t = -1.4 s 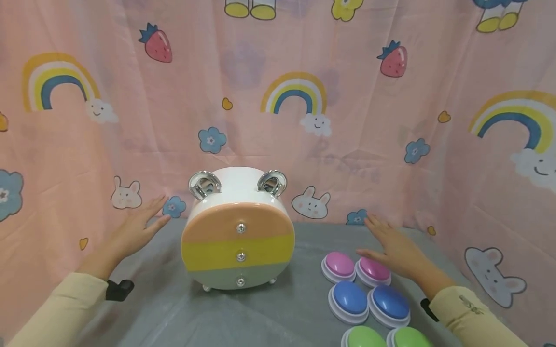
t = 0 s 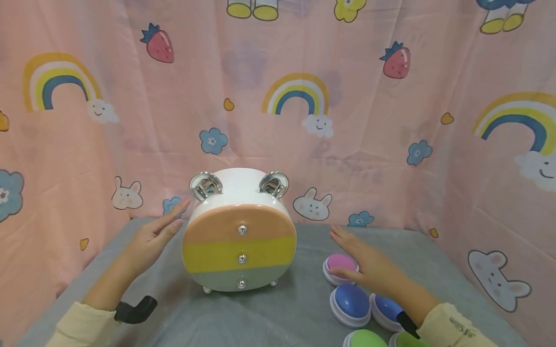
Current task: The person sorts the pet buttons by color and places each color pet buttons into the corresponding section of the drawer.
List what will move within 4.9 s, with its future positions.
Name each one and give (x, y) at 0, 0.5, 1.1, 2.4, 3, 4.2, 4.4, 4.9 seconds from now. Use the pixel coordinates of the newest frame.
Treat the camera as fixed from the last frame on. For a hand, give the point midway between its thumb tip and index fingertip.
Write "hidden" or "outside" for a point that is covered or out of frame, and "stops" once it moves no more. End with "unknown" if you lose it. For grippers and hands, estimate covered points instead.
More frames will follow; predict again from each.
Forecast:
orange drawer with silver knob: (240, 225) (240, 225) (240, 225) (240, 225) (241, 225) (241, 232) (242, 237) (242, 247)
left hand: (195, 210) (201, 210) (207, 208) stops
right hand: (336, 250) (325, 254) (309, 262) (258, 248) (250, 236) (247, 240) (248, 248) (248, 263)

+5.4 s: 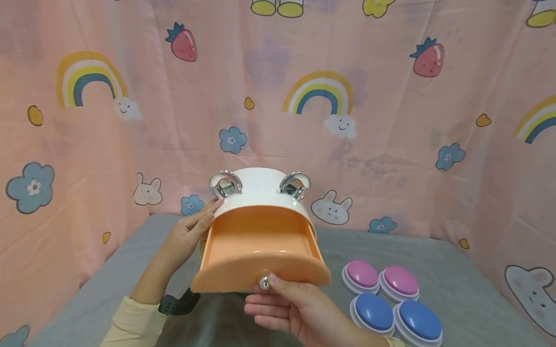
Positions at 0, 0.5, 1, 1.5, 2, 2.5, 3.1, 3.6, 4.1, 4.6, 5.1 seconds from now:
right hand: (269, 277) (271, 284) (270, 286) (269, 287) (269, 289) (271, 307) (337, 267) (363, 235) (369, 231) (371, 239) (368, 254)

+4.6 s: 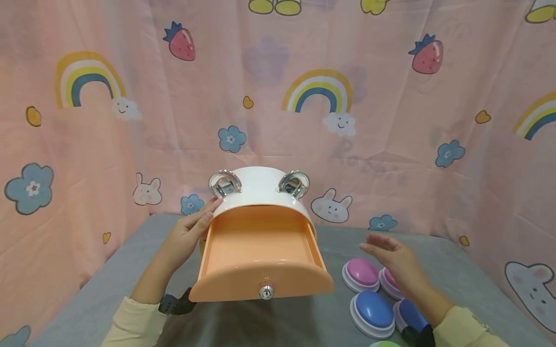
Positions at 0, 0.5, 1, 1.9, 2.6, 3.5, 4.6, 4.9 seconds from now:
pink pet button: (361, 275) (361, 275) (361, 275) (359, 267) (355, 235) (341, 226) (283, 220) (272, 221)
right hand: (370, 237) (368, 252) (368, 261) (366, 258) (364, 228) (349, 215) (289, 209) (281, 211)

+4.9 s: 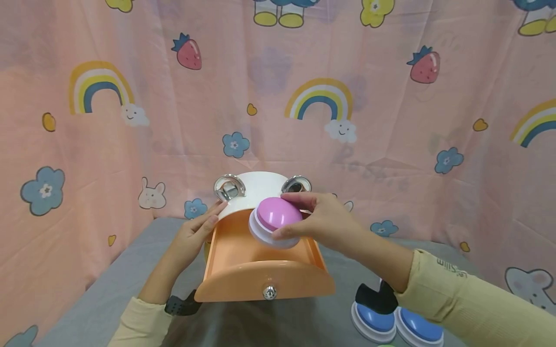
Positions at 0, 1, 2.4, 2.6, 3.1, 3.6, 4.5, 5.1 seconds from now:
pink pet button: (276, 222) (248, 238) (240, 251) stops
right hand: (284, 213) (254, 232) (253, 243) (254, 243) (273, 234) (318, 228) (385, 236) (406, 249)

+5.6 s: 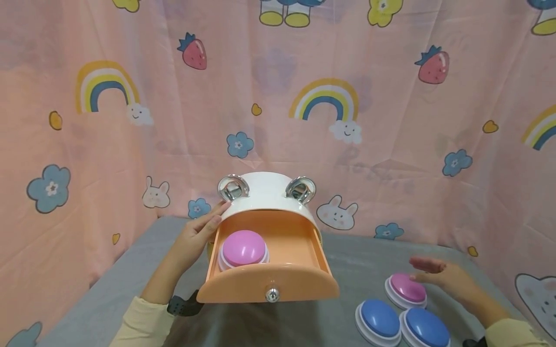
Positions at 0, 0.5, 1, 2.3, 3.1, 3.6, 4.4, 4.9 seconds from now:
pink pet button: (407, 290) (407, 290) (405, 288) (392, 262) (375, 253) (363, 255) (342, 246) (315, 240)
right hand: (416, 264) (412, 272) (408, 278) (399, 255) (381, 246) (367, 246) (348, 235) (323, 230)

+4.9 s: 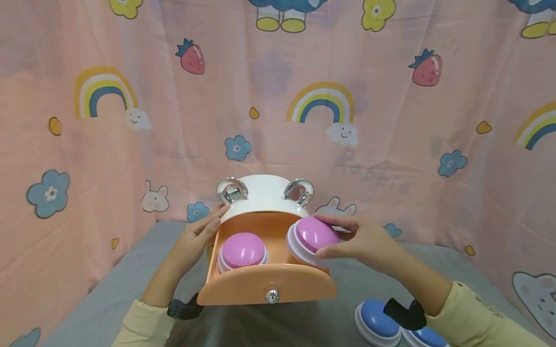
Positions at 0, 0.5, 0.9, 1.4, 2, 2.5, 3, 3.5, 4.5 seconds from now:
pink pet button: (314, 240) (298, 240) (294, 243) (294, 248) (294, 245) stops
right hand: (321, 230) (305, 231) (301, 236) (298, 243) (297, 240) (294, 241) (297, 239) (316, 256) (285, 307)

